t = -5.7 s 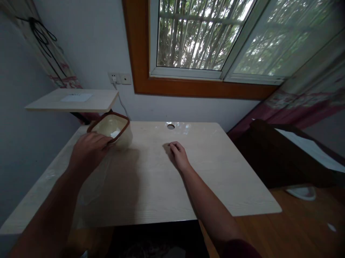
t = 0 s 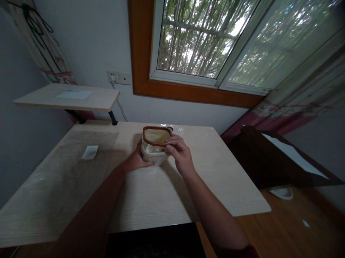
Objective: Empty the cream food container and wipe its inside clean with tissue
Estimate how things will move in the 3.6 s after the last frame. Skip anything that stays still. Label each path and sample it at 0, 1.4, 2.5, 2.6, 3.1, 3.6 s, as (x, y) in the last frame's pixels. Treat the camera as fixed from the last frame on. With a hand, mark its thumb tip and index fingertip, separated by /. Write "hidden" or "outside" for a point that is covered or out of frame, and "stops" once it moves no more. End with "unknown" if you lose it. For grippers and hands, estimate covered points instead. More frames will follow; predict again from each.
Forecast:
red-brown square rim ring: (157, 136) (190, 144) (195, 152) stops
right hand: (166, 146)/(166, 146) (199, 153)/(197, 152) (202, 162)/(199, 161) (202, 162)/(199, 160) (202, 162)/(199, 161) (196, 158)/(193, 153)

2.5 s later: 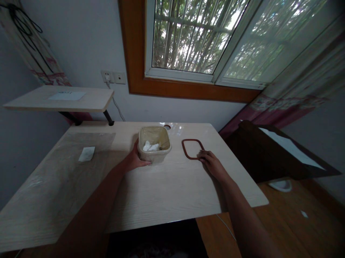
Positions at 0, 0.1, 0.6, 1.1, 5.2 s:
right hand: (200, 159)/(197, 157) (200, 159)/(197, 157) (200, 159)/(197, 158) (194, 155)/(190, 150) (156, 164)/(163, 145)

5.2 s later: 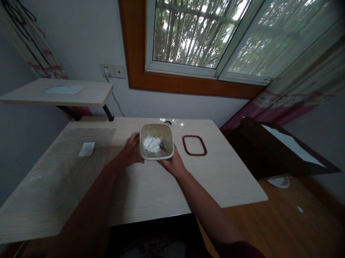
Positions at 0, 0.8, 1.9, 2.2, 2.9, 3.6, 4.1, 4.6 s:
right hand: (157, 160)/(164, 141) (158, 159)/(166, 141) (159, 160)/(165, 142) (159, 160)/(165, 143) (159, 160)/(165, 142) (159, 160)/(165, 142) (166, 154)/(168, 144) (170, 152)/(169, 151)

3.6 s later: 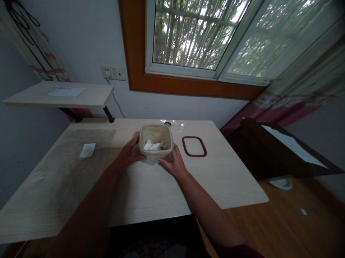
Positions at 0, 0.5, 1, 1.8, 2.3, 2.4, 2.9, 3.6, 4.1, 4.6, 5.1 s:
left hand: (146, 158)/(143, 136) (140, 153)/(140, 142) (138, 150)/(139, 149) (134, 147)/(134, 146) (134, 146)/(134, 145) (134, 146)/(134, 145) (133, 144)/(132, 144) (133, 140)/(132, 140) (132, 141)/(131, 141) (137, 157)/(132, 147) (137, 157)/(136, 157)
right hand: (159, 161)/(165, 143) (166, 156)/(168, 145) (170, 153)/(169, 152) (173, 151)/(172, 152) (173, 151)/(172, 151) (174, 151)/(172, 151) (175, 150)/(173, 150) (175, 146)/(173, 147) (174, 147)/(173, 149) (173, 152)/(173, 150) (173, 152)/(172, 153)

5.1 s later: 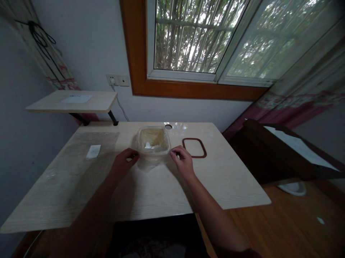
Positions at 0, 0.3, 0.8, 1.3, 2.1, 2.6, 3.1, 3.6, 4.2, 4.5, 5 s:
cream square container: (154, 145) (154, 145) (154, 145) (154, 145) (152, 151) (152, 151) (147, 147) stops
clear plastic liner bag: (154, 143) (154, 143) (154, 143) (153, 143) (152, 147) (151, 147) (151, 145) (149, 143) (147, 141) stops
left hand: (138, 157)/(137, 157) (138, 154)/(137, 148) (138, 152)/(138, 151) (135, 144)/(134, 144) (134, 149)/(133, 151) (139, 161)/(136, 152) (136, 156)/(136, 156) (133, 152)/(133, 151) (131, 151)/(131, 150) (130, 151)/(129, 151) (134, 144)/(133, 143)
right hand: (171, 152)/(170, 153) (172, 151)/(172, 152) (172, 149)/(172, 150) (173, 149)/(172, 151) (173, 154)/(172, 155) (171, 155)/(169, 153) (167, 155)/(167, 152) (161, 156)/(165, 152) (155, 156)/(152, 154) (154, 156)/(151, 153) (153, 157)/(149, 155)

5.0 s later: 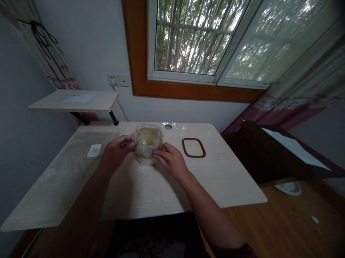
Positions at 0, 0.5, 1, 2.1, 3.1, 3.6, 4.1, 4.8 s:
left hand: (136, 143)/(135, 142) (143, 138)/(142, 137) (128, 138)/(125, 133) (133, 128)/(129, 134) (129, 120)/(128, 123) (129, 130)/(125, 129) (130, 137)/(127, 134) (125, 133)/(121, 128)
right hand: (154, 156)/(150, 154) (154, 155)/(150, 153) (166, 145)/(163, 140) (163, 129)/(165, 135) (175, 127)/(172, 131) (174, 132)/(172, 135) (167, 141)/(167, 138) (177, 137)/(180, 130)

